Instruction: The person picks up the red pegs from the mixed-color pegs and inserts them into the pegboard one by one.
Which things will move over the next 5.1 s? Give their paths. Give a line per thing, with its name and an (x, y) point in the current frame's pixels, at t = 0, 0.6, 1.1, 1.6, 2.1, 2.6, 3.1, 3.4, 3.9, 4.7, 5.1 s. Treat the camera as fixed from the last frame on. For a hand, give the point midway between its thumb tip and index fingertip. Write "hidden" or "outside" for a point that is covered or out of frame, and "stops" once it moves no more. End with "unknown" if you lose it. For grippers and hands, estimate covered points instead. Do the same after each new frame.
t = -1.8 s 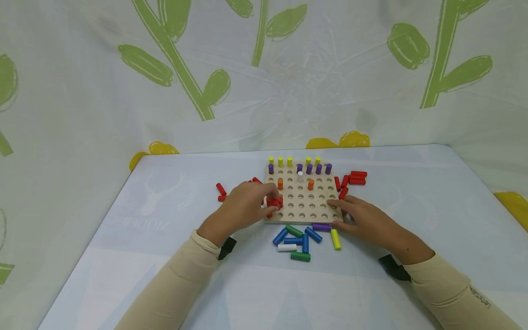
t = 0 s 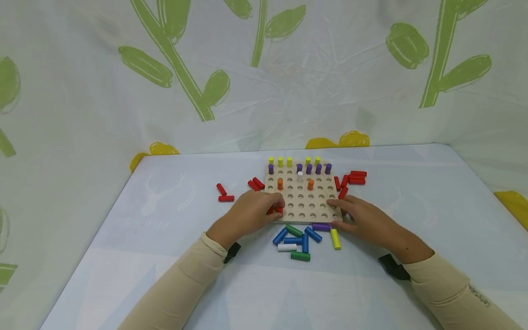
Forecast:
red wooden peg: (226, 199) (226, 199) (226, 199) (226, 199) (228, 197) (229, 196) (233, 194) (240, 194) (252, 191) (265, 191) (279, 190)
left hand: (281, 215) (268, 198) (247, 189) (234, 192) (228, 198) (228, 201) (235, 199) (241, 198) (251, 196) (265, 194) (278, 194)

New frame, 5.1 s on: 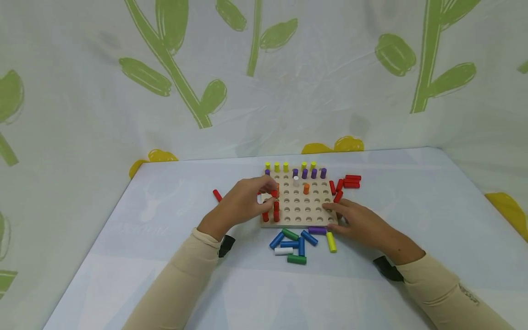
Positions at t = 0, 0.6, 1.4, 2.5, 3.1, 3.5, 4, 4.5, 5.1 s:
red wooden peg: (273, 193) (285, 200) (285, 202) stops
left hand: (274, 198) (285, 205) (285, 208) (285, 210) (286, 210) (287, 209) (287, 207) (266, 187) (235, 181)

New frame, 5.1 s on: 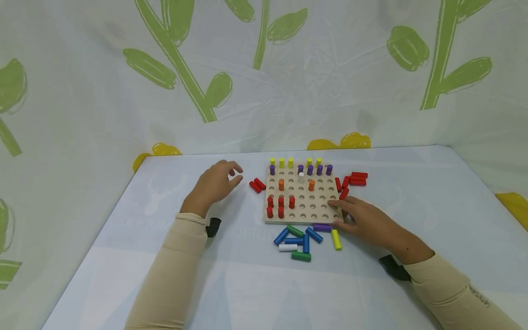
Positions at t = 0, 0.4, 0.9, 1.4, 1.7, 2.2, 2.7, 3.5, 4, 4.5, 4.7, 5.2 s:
red wooden peg: (221, 190) (221, 190) (222, 190) (225, 188) (229, 182) (251, 178) (272, 186) (290, 206) (291, 211) stops
left hand: (240, 177) (221, 186) (220, 192) (226, 190) (230, 183) (255, 182) (274, 189) (292, 213) stops

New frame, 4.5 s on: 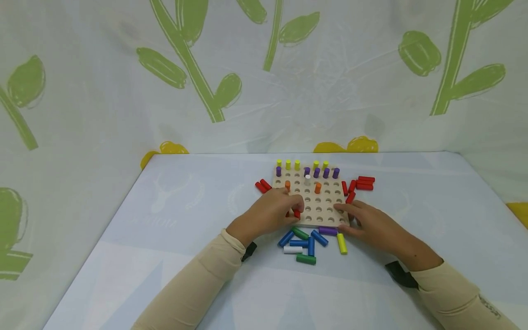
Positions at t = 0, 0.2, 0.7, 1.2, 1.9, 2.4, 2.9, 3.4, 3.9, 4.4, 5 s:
left hand: (299, 219) (300, 219) (301, 217) (289, 199) (263, 185) (259, 186) (260, 187) stops

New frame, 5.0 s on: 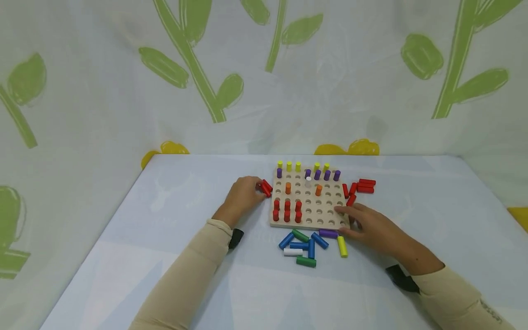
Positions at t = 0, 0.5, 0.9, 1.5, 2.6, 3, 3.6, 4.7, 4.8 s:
red wooden peg: (265, 190) (265, 192) (265, 194) (266, 194) (295, 187) (304, 195) (310, 203) stops
left hand: (262, 191) (264, 194) (262, 197) (263, 199) (296, 192) (306, 199) (311, 207) stops

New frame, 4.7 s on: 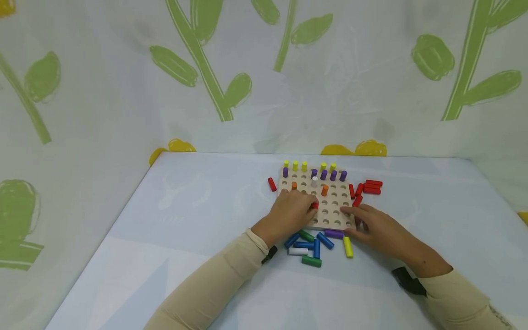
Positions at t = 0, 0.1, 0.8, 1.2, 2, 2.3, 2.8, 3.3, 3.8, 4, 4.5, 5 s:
red wooden peg: (271, 184) (271, 184) (271, 184) (271, 184) (271, 184) (272, 182) (272, 183) (272, 183) (274, 184) (273, 183) (273, 180) (279, 173)
left hand: (316, 211) (316, 210) (314, 198) (289, 180) (273, 181) (273, 183) (273, 183) (273, 186) (274, 186) (274, 185) (274, 181) (281, 174)

